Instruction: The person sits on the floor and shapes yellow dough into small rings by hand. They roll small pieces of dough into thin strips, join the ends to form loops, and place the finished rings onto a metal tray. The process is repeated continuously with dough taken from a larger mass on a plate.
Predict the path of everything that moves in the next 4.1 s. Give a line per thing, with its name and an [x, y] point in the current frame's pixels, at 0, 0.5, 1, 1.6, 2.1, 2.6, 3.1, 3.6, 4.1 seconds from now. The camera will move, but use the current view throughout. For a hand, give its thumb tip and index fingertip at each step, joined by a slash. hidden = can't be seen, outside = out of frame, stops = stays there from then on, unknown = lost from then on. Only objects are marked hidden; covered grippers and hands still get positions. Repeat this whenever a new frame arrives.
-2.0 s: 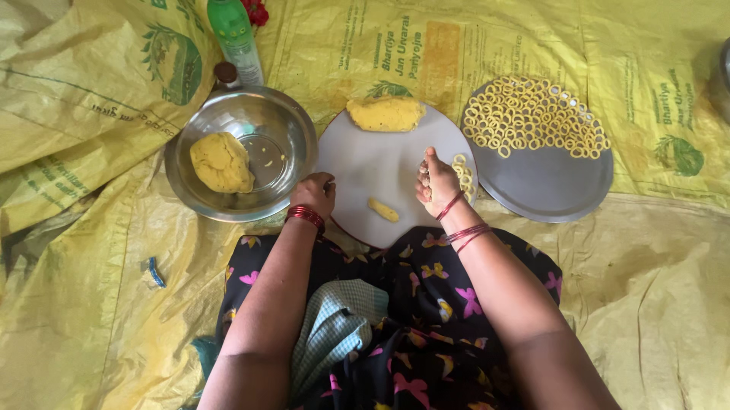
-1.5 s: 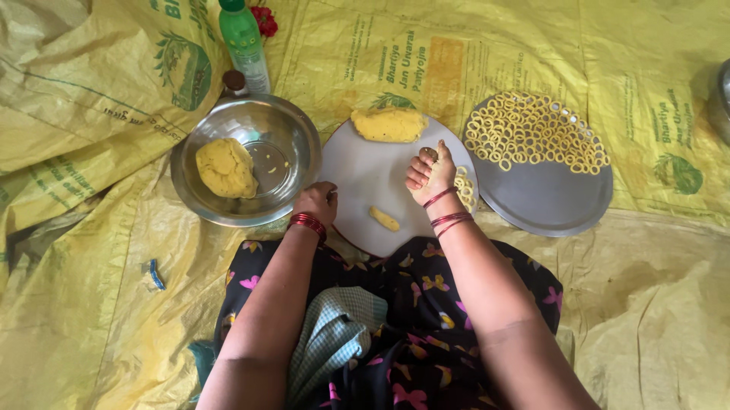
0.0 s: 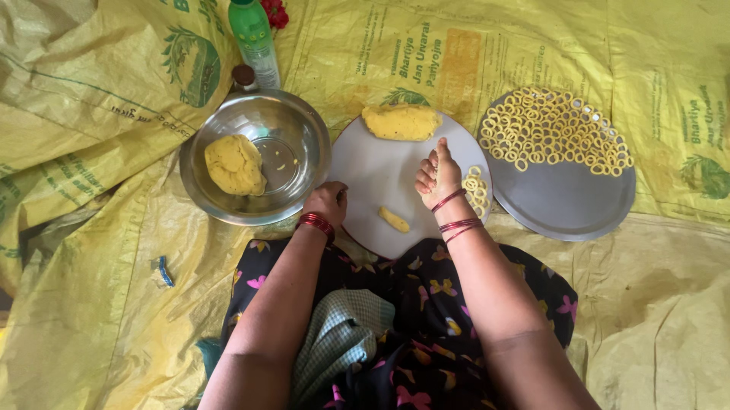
left hand: [344, 194]/[345, 188] [343, 194]/[345, 188] [343, 194]/[345, 188] [343, 195]/[344, 189] [341, 195]/[343, 189] [348, 198]/[350, 193] [410, 244]/[426, 195] [385, 233]/[404, 187] [367, 223]/[386, 175]
right hand: [445, 137]/[437, 163] [448, 141]/[441, 168] [433, 153]/[412, 146] [434, 150]/[433, 152] [460, 149]/[446, 176] [467, 151]/[419, 149] [458, 157]/[408, 152] [434, 160]/[384, 159] [425, 160]/[374, 166]

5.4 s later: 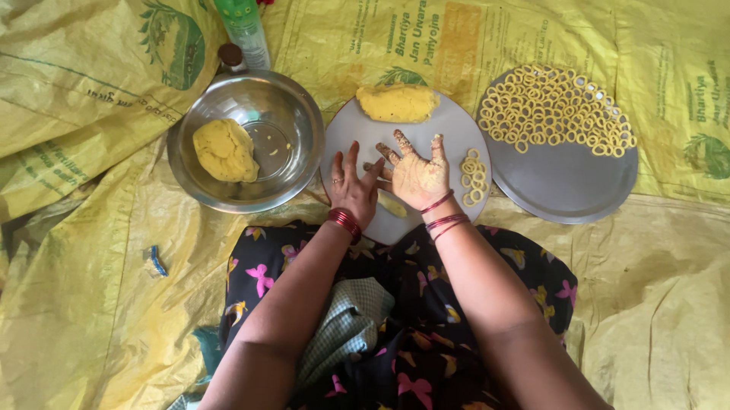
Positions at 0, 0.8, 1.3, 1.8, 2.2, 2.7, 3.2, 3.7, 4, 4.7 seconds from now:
left hand: [372, 190]/[384, 162] [375, 189]/[379, 184] [359, 173]/[356, 166] [377, 180]/[374, 176] [360, 160]/[360, 163] [364, 168]/[367, 177] [376, 176]/[372, 164] [364, 162]/[362, 162] [378, 179]/[371, 157] [361, 159]/[363, 170]
right hand: [440, 136]/[391, 131] [421, 138]/[373, 142] [447, 132]/[396, 129] [438, 133]/[385, 136] [444, 133]/[391, 134] [436, 134]/[384, 135] [433, 137]/[380, 141] [431, 138]/[377, 144] [418, 142]/[364, 171] [401, 146]/[348, 170]

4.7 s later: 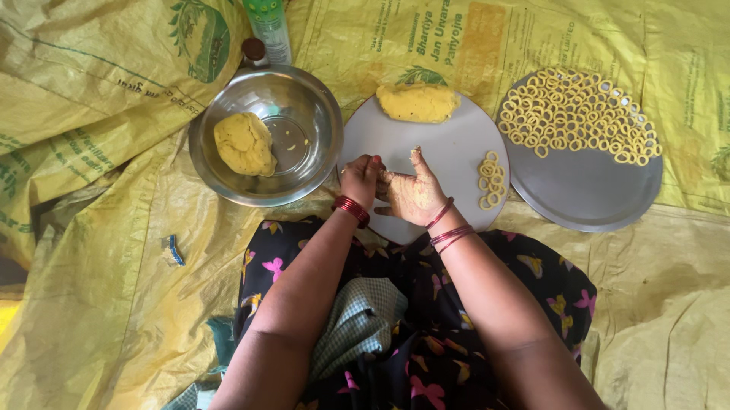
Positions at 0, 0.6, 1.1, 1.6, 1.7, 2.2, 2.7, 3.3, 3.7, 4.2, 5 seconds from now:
left hand: [378, 158]/[379, 169] [389, 169]/[391, 169] [371, 160]/[377, 169] [427, 211]/[421, 181] [430, 212]/[426, 186] [414, 203]/[418, 194] [391, 180]/[391, 174] [401, 179]/[392, 158] [392, 177]/[393, 167] [390, 172]/[390, 171] [408, 214]/[411, 204]
right hand: [419, 147]/[364, 169] [426, 150]/[372, 173] [425, 153]/[370, 179] [436, 149]/[390, 164] [432, 151]/[389, 161] [423, 160]/[385, 165] [430, 148]/[377, 152] [423, 152]/[381, 159] [389, 163]/[405, 144] [423, 150]/[423, 143] [447, 143]/[466, 133]

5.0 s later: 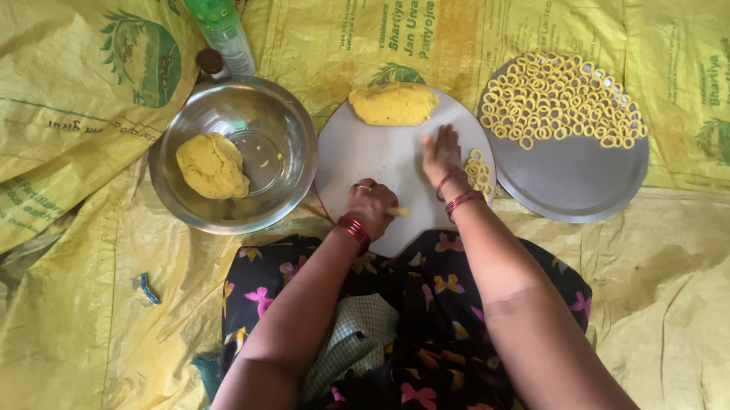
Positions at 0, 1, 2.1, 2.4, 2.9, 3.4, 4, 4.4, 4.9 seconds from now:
small yellow dough roll: [392, 211] [286, 152] [279, 159] stops
left hand: [389, 215]/[391, 205] [288, 152]/[275, 145] [289, 153]/[274, 149] [287, 152]/[274, 147] [278, 158]/[272, 147] stops
right hand: [423, 136]/[444, 122] [370, 194]/[388, 162] [346, 217]/[374, 187] [355, 214]/[383, 182] [331, 226]/[353, 185] [337, 225]/[328, 194] [344, 218]/[382, 183] [349, 186]/[376, 151] [321, 209]/[335, 160]

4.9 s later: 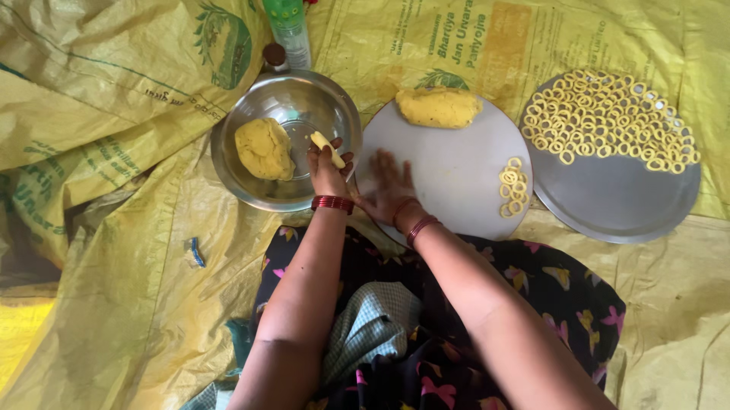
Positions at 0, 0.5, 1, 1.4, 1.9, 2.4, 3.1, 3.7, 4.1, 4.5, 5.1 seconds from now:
small yellow dough roll: [327, 149] [325, 147] [339, 151] [400, 187] [412, 179] stops
left hand: [325, 148]/[319, 135] [325, 146]/[320, 133] [347, 145]/[337, 131] [400, 194]/[402, 168] [388, 194]/[407, 173] [384, 194]/[403, 172] [422, 218]/[470, 198] [399, 207]/[445, 173] [381, 176]/[383, 158] [421, 194]/[413, 188] [417, 196]/[419, 192]
right hand: [357, 201]/[374, 157] [334, 217]/[335, 174] [388, 181]/[390, 179] [489, 169]/[488, 165] [500, 143]/[491, 171] [526, 143]/[496, 178] [503, 148]/[441, 143] [494, 150]/[438, 146] [504, 152]/[474, 151] [486, 149]/[426, 163] [462, 159]/[408, 190]

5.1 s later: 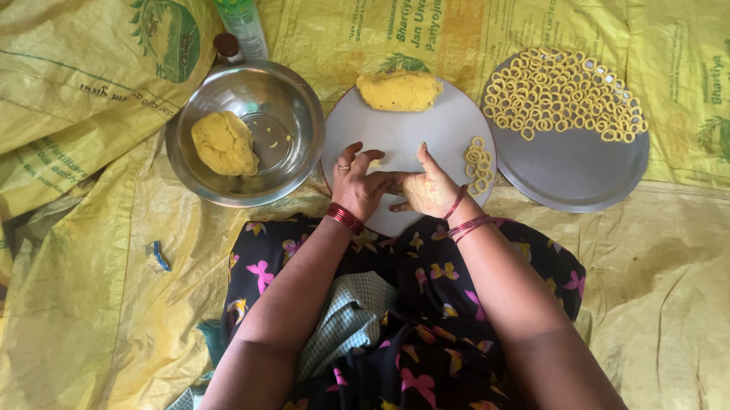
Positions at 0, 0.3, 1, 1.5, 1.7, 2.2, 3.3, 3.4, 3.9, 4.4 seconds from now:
left hand: [385, 183]/[387, 178] [380, 169]/[377, 167] [421, 215]/[432, 181] [414, 201]/[417, 175] [409, 196]/[409, 180] [398, 189]/[398, 179] [398, 188]/[399, 178] [398, 189]/[403, 181] [363, 159]/[365, 171] [388, 187]/[385, 165]
right hand: [426, 143]/[375, 177] [435, 137]/[376, 165] [461, 134]/[400, 133] [427, 142]/[374, 158] [417, 144]/[368, 158] [406, 147]/[361, 163] [450, 129]/[392, 134] [452, 132]/[392, 137] [460, 140]/[403, 138] [459, 135]/[401, 135]

